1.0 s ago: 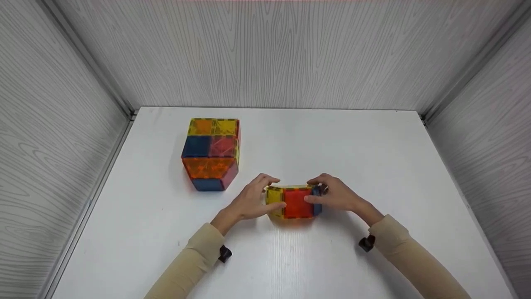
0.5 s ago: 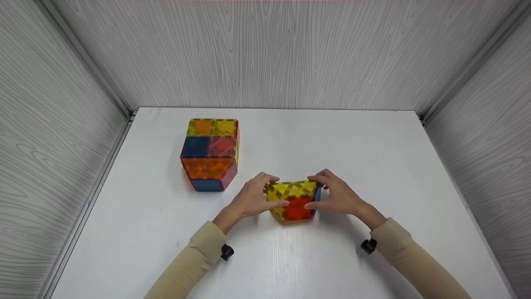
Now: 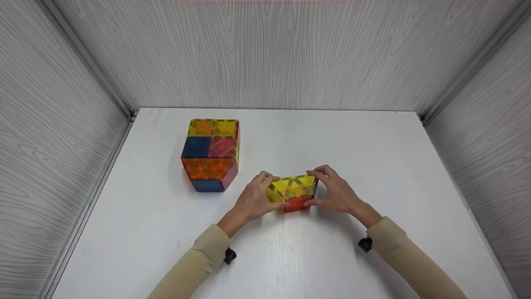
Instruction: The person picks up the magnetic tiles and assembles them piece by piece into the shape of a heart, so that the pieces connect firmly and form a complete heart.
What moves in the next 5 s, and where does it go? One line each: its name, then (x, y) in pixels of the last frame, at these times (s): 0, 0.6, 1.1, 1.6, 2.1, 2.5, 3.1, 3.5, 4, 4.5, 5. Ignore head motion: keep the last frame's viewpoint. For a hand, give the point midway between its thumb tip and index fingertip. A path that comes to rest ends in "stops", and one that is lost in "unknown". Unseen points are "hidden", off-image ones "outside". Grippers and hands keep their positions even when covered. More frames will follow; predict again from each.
yellow trapezoid magnetic tile block: (293, 192) (295, 191) (295, 191) (296, 189) (297, 187) (298, 187) (299, 181) (297, 172) (295, 164) (291, 158) (291, 155)
large multicolored magnetic tile block: (211, 154) (211, 154) (211, 154) (211, 154) (211, 154) (211, 154) (213, 155) (221, 155) (234, 157) (250, 161) (254, 163)
left hand: (281, 188) (282, 191) (281, 193) (232, 160) (198, 150) (198, 148) (201, 149) (209, 151) (222, 153) (237, 158) (242, 160)
right hand: (302, 184) (303, 187) (296, 194) (298, 191) (300, 188) (303, 187) (305, 184) (304, 175) (302, 166) (298, 157) (297, 154)

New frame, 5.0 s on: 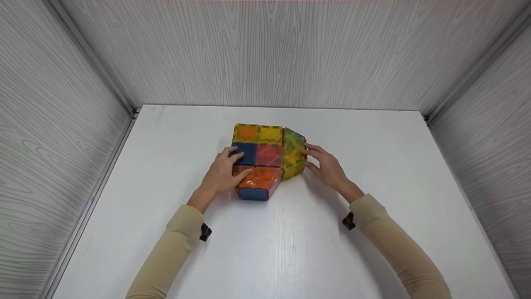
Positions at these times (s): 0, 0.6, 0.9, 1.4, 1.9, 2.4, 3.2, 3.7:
yellow trapezoid magnetic tile block: (294, 154) (297, 149) (299, 148) (299, 147) (292, 140) (288, 137) (276, 135) (272, 137)
large multicolored magnetic tile block: (257, 161) (265, 167) (266, 166) (266, 166) (272, 168) (274, 170) (283, 171) (287, 173)
left hand: (245, 158) (256, 170) (248, 155) (246, 143) (244, 155) (246, 159) (254, 176) (257, 175)
right hand: (299, 153) (304, 150) (300, 167) (282, 185) (300, 179) (297, 191) (312, 181) (314, 177)

